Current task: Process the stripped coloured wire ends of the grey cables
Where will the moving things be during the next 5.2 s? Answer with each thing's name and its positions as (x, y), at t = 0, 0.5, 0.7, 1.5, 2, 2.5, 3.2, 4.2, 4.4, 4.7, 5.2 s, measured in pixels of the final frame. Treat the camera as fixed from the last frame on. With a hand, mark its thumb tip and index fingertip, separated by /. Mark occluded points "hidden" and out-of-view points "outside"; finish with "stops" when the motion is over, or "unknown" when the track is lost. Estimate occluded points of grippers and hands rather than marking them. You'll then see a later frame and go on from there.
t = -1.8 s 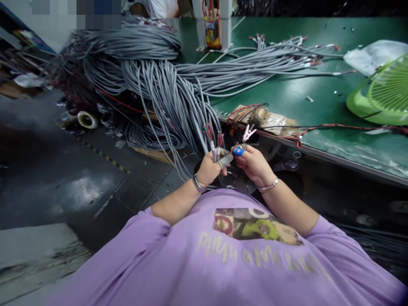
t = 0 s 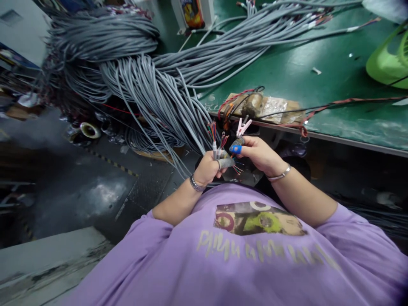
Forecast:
bunch of grey cables with stripped coloured wire ends: (217, 151) (213, 145) (214, 137) (219, 137) (219, 137) (219, 136) (215, 136) (214, 139) (214, 136) stops
left hand: (235, 162)/(227, 167) (236, 156)/(230, 161) (237, 149)/(231, 154) (241, 145)/(234, 151) (242, 144)/(234, 150) (242, 145)/(234, 151) (236, 144)/(232, 150) (236, 147)/(232, 153) (235, 144)/(232, 150) (236, 144)/(232, 149) (239, 145)/(232, 150)
right hand: (230, 150)/(236, 151) (251, 124)/(240, 139) (252, 113)/(235, 129) (246, 110)/(239, 124) (247, 110)/(239, 124) (251, 109)/(240, 124) (247, 112)/(239, 126) (244, 120)/(240, 127) (245, 118)/(241, 128) (255, 112)/(241, 128) (254, 109)/(239, 125)

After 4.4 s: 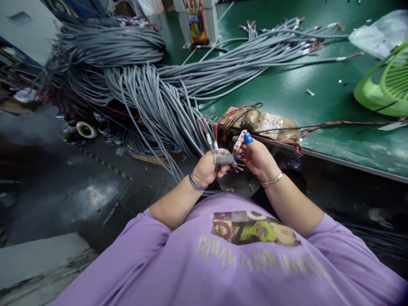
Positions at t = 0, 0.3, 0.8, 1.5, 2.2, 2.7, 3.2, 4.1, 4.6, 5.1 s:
bunch of grey cables with stripped coloured wire ends: (213, 148) (214, 146) (216, 148) (215, 151) (215, 154) (214, 154) (214, 155) (213, 155) (215, 157) (211, 154)
right hand: (244, 133)/(240, 141) (253, 128)/(239, 141) (253, 124)/(238, 138) (251, 128)/(237, 142) (252, 125)/(237, 138) (249, 128)/(236, 137) (251, 127)/(238, 138) (253, 127)/(238, 140) (253, 125)/(238, 138) (250, 128)/(237, 138)

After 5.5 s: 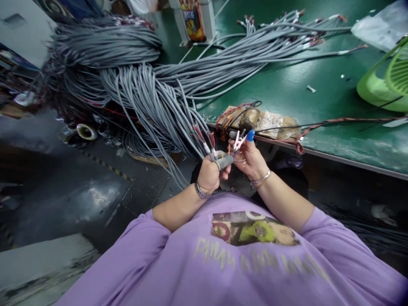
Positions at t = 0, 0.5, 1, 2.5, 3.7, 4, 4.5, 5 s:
bunch of grey cables with stripped coloured wire ends: (211, 154) (211, 153) (208, 158) (223, 165) (205, 160) (207, 163) (213, 164) (205, 161)
left hand: (235, 156)/(227, 164) (236, 156)/(228, 165) (230, 156)/(226, 162) (240, 171)/(231, 172) (223, 158)/(221, 165) (228, 163)/(225, 171) (232, 167)/(227, 172) (224, 159)/(222, 168)
right hand: (246, 126)/(233, 138) (251, 124)/(234, 138) (244, 130)/(236, 138) (230, 164)/(230, 162) (231, 157)/(232, 161) (221, 158)/(228, 160) stops

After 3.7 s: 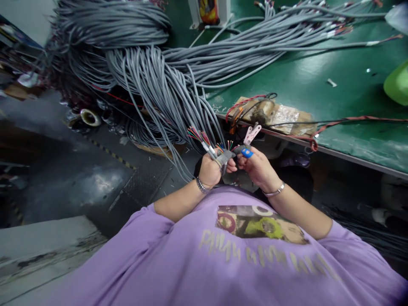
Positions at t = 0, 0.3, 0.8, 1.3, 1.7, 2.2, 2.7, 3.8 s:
bunch of grey cables with stripped coloured wire ends: (213, 152) (215, 155) (221, 157) (213, 153) (213, 153) (217, 156) (212, 153) (211, 150)
left hand: (233, 151)/(229, 159) (237, 156)/(232, 164) (242, 160)/(235, 166) (233, 152)/(229, 161) (235, 154)/(229, 162) (238, 159)/(232, 166) (233, 153)/(227, 161) (232, 147)/(226, 156)
right hand: (241, 150)/(241, 155) (231, 151)/(237, 154) (231, 150)/(237, 155) (233, 150)/(238, 153) (236, 152)/(240, 154) (231, 153)/(234, 155) (241, 150)/(240, 153) (236, 156)/(241, 158)

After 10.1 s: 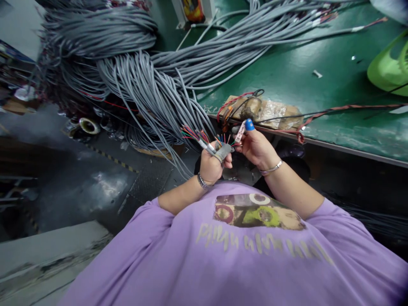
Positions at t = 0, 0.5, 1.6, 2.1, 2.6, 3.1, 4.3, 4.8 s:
bunch of grey cables with stripped coloured wire ends: (209, 148) (212, 148) (218, 158) (216, 156) (212, 154) (209, 148) (208, 152) (208, 152)
left hand: (231, 144)/(227, 151) (233, 143)/(229, 150) (240, 161)/(231, 163) (239, 156)/(229, 162) (232, 154)/(227, 160) (231, 145)/(228, 151) (227, 147)/(224, 152) (228, 150)/(226, 155)
right hand: (249, 115)/(238, 132) (252, 115)/(238, 129) (231, 155)/(235, 154) (232, 156)/(235, 154) (250, 138)/(251, 142) (250, 123)/(241, 137) (239, 151)/(236, 148) (233, 149)/(238, 152)

